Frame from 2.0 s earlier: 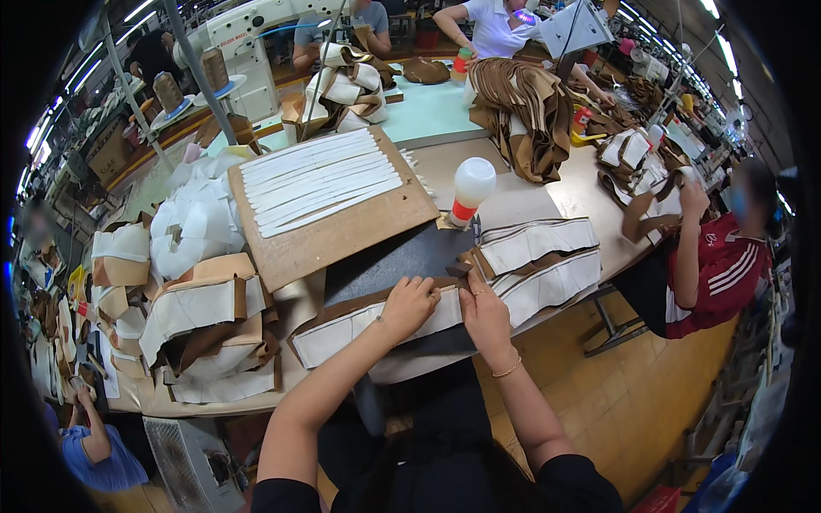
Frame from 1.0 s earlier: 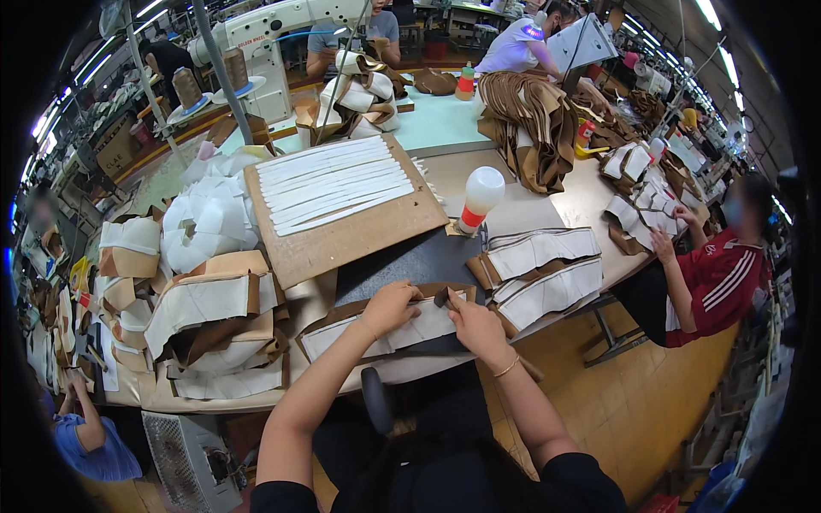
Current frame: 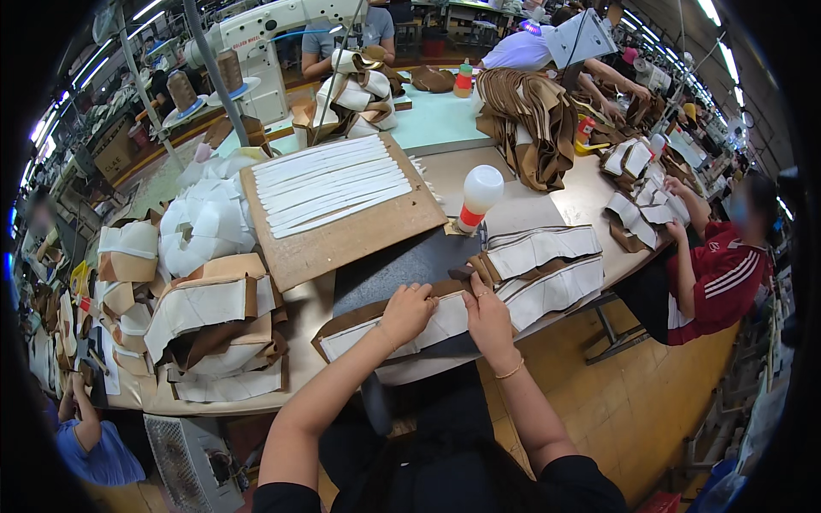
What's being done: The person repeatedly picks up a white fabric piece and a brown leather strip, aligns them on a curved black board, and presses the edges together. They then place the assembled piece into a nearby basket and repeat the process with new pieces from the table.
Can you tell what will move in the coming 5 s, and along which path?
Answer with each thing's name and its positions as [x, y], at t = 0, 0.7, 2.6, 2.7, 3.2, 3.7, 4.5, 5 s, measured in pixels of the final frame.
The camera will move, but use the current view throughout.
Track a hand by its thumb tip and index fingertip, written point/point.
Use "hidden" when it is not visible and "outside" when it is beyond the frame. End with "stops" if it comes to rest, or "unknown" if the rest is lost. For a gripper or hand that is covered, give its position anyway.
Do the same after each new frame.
small hammer with wooden handle: [464, 278] [454, 292] [423, 299] [427, 291] [411, 312] [402, 309] [418, 306] [407, 300]
white-lined leather panel with wide brown edge: [391, 321] [398, 325] [407, 336] [407, 333] [404, 333] [402, 333] [416, 325] [410, 326]
left hand: [434, 310]/[432, 304] [427, 315]/[424, 311] [402, 335]/[399, 326] [402, 333]/[400, 327] [393, 325]/[391, 320] [386, 333]/[385, 327] [398, 324]/[396, 316] [385, 330]/[386, 323]
right hand: [463, 296]/[469, 268] [454, 306]/[454, 280] [427, 316]/[424, 286] [429, 307]/[430, 276] [421, 326]/[414, 300] [410, 324]/[403, 295] [423, 319]/[421, 290] [409, 320]/[406, 287]

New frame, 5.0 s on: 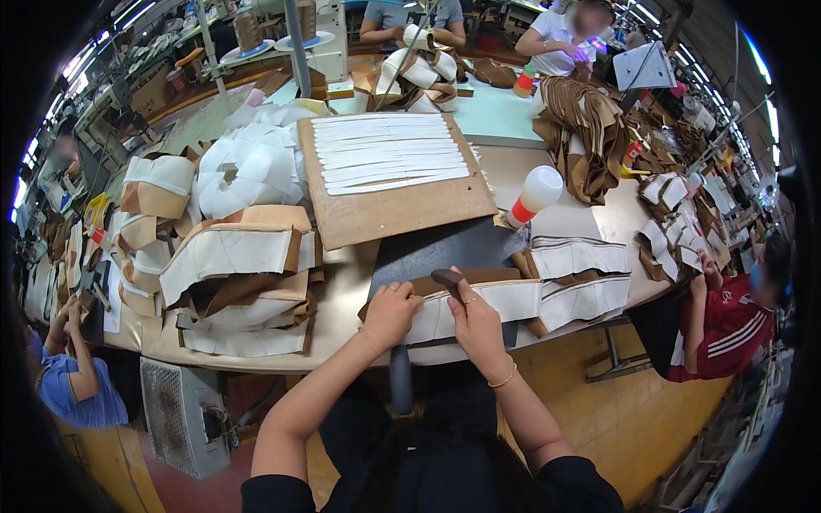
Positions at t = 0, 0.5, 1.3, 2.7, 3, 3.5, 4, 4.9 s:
small hammer with wooden handle: [450, 282] [433, 290] [437, 279] [399, 305] [390, 305] [505, 300] [497, 316] [526, 336]
white-lined leather panel with wide brown edge: [443, 309] [448, 306] [451, 304] [459, 302] [457, 302] [420, 295] [150, 215] [228, 270]
left hand: [417, 309]/[419, 302] [409, 313]/[408, 310] [401, 307]/[408, 302] [386, 317]/[381, 311] [389, 318]/[368, 307] [378, 262]/[362, 243] [79, 160]/[60, 144] [497, 298]/[493, 282]
right hand: [448, 303]/[452, 269] [433, 309]/[436, 275] [434, 299]/[438, 266] [409, 317]/[400, 290] [401, 319]/[393, 291] [501, 313]/[497, 297] [495, 327]/[490, 310] [521, 344]/[527, 326]

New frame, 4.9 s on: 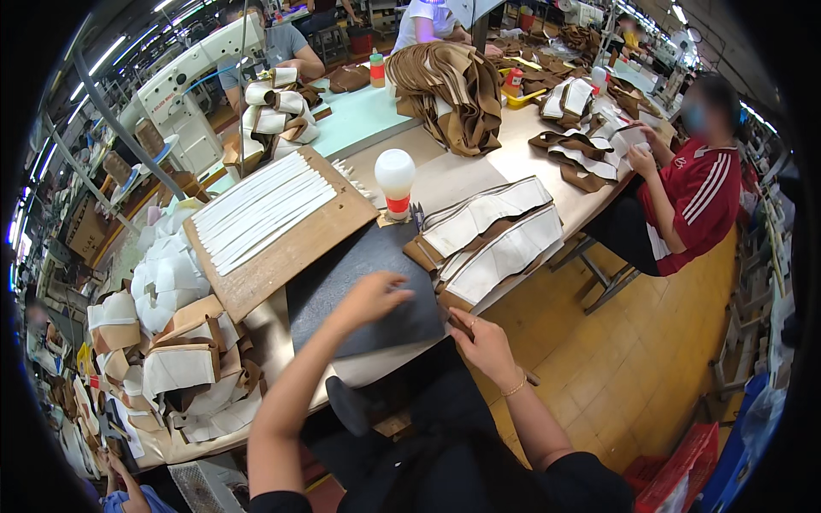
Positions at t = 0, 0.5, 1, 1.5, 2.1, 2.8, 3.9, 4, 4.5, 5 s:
small hammer with wooden handle: [455, 319] [458, 328] [489, 305] [449, 272] [437, 292] [427, 285] [422, 277] [413, 295] [405, 296] [396, 297]
white-lined leather panel with narrow brown edge: [505, 256] [515, 247] [412, 275] [347, 300] [349, 330] [348, 331] [351, 336] [350, 337] [352, 348] [352, 348]
left hand: [409, 295]/[404, 281] [505, 259]/[487, 253] [360, 269]/[355, 257] [326, 314]/[319, 298] [413, 299]/[415, 288] [412, 301]/[413, 298] [392, 308]/[388, 308] [393, 307]/[390, 307] [386, 314]/[386, 309] [379, 318]/[376, 320]
right hand: [452, 330]/[453, 309] [459, 336]/[458, 317] [480, 288]/[477, 285] [449, 284]/[451, 271] [441, 302]/[441, 284] [433, 296]/[434, 278] [421, 294]/[422, 269] [418, 307]/[413, 282] [413, 309]/[406, 283] [402, 308]/[394, 282]

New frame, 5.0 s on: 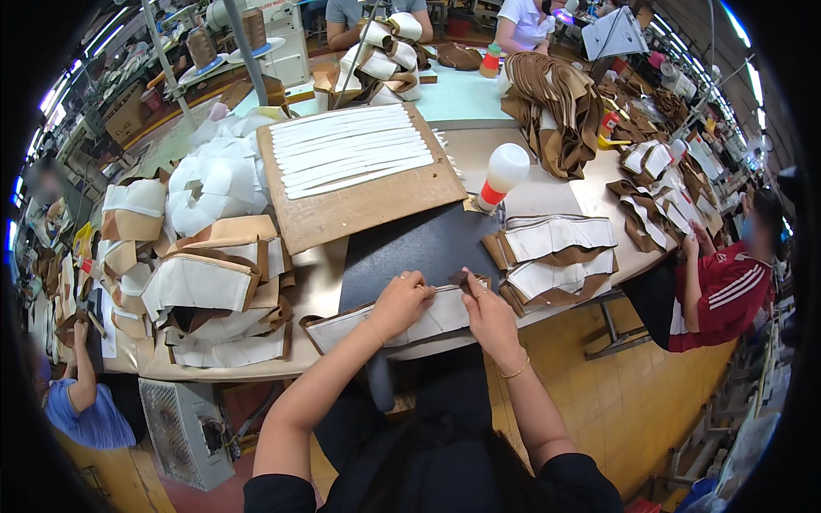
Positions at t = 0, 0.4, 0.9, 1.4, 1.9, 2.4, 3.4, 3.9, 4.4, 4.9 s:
small hammer with wooden handle: [463, 281] [456, 280] [447, 281] [471, 275] [462, 275] [459, 274] [444, 286] [444, 274] [440, 281] [433, 283]
white-lined leather panel with narrow brown edge: [395, 317] [398, 316] [399, 319] [433, 304] [435, 307] [436, 310] [435, 316] [433, 315] [437, 302] [438, 304]
left hand: [433, 295]/[428, 296] [432, 297]/[427, 295] [417, 307]/[416, 298] [454, 281]/[449, 273] [443, 295]/[439, 289] [432, 296]/[430, 288] [426, 303]/[418, 305] [419, 308]/[413, 305] [419, 295]/[420, 288] [411, 303]/[410, 300]
right hand: [466, 294]/[467, 266] [456, 296]/[461, 264] [447, 300]/[448, 271] [476, 288]/[480, 265] [470, 287]/[470, 268] [466, 285]/[466, 262] [454, 295]/[450, 271] [447, 290]/[450, 256] [447, 296]/[446, 272] [442, 298]/[440, 270]

